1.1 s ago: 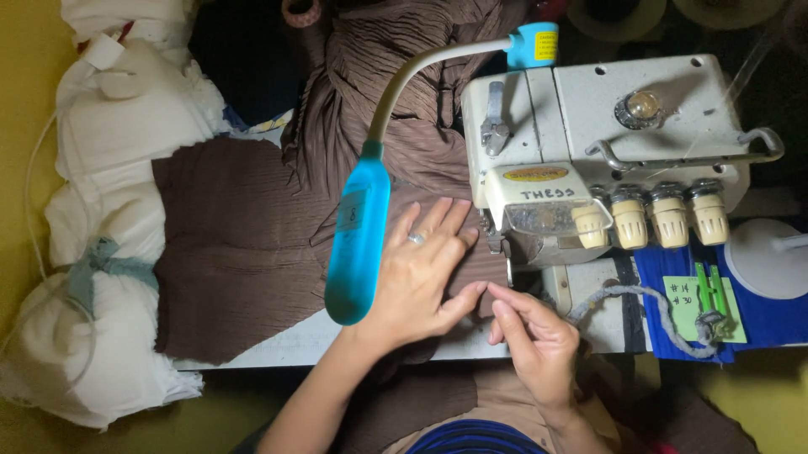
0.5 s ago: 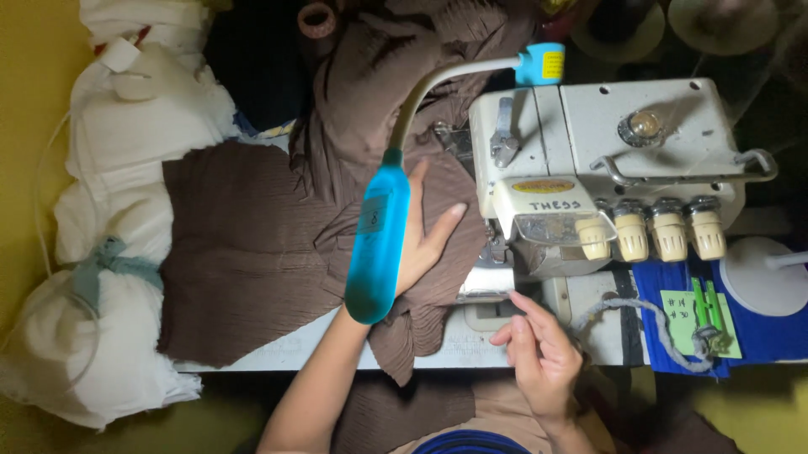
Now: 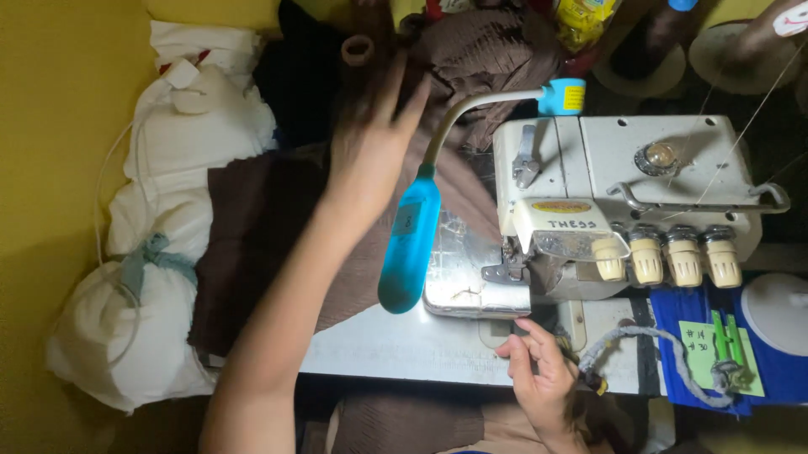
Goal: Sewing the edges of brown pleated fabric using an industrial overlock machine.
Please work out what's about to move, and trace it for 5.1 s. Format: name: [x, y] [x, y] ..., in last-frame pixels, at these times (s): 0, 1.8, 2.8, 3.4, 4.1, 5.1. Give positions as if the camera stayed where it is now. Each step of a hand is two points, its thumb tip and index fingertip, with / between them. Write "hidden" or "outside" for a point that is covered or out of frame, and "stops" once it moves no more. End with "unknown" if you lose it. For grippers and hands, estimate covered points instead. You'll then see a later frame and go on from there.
brown pleated fabric piece: [259, 233] [307, 249] [460, 293] [454, 281] [450, 292] [485, 310]
left hand: [389, 133]/[426, 94] [260, 244]/[267, 230] [494, 302]/[505, 259] [485, 430]/[470, 417] [424, 411]/[427, 407] [500, 264]/[488, 264]

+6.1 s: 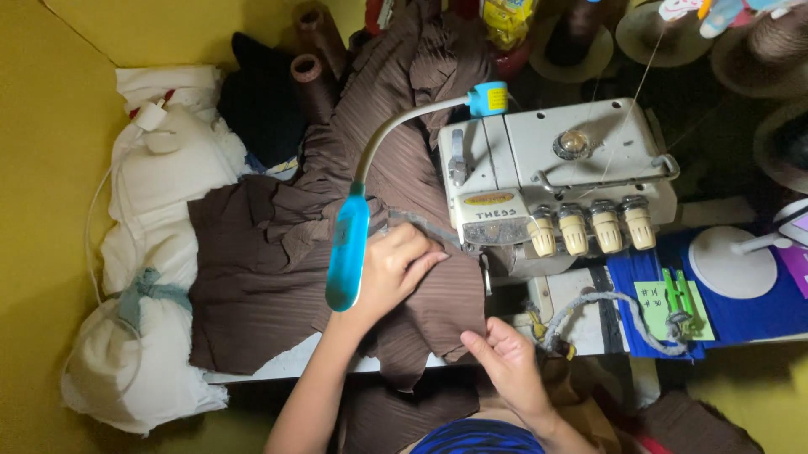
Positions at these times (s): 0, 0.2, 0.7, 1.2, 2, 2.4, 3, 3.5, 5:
brown pleated fabric piece: [417, 303] [421, 306] [421, 304] [413, 268] [406, 273] [401, 153] [384, 161] stops
brown pleated fabric piece: [252, 284] [252, 284] [252, 284] [252, 284] [252, 284] [252, 284] [269, 272] [277, 274] [397, 281]
left hand: [443, 254]/[431, 256] [443, 256]/[429, 259] [447, 254]/[439, 233] [456, 266]/[449, 237] [397, 323]/[367, 234] [400, 144]/[380, 127] [359, 299]/[334, 293] [307, 280]/[310, 285] [454, 291]/[460, 260]
right hand: [465, 335]/[464, 338] [459, 344]/[461, 353] [463, 331]/[480, 351] [472, 294]/[471, 323] [465, 329]/[466, 346] [460, 330]/[464, 346] [456, 330]/[460, 344] [447, 346]/[447, 361] [490, 311]/[505, 297]

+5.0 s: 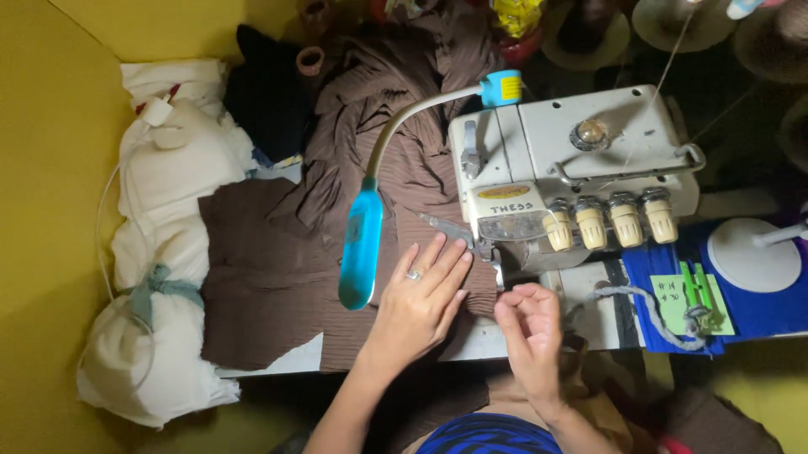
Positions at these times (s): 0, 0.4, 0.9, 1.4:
left hand: [463, 288]/[470, 256] [462, 286]/[465, 261] [435, 412]/[423, 410] [462, 416]/[452, 385]
right hand: [500, 308]/[515, 293] [476, 311]/[472, 303] [475, 311]/[477, 308] [478, 311]/[485, 313]

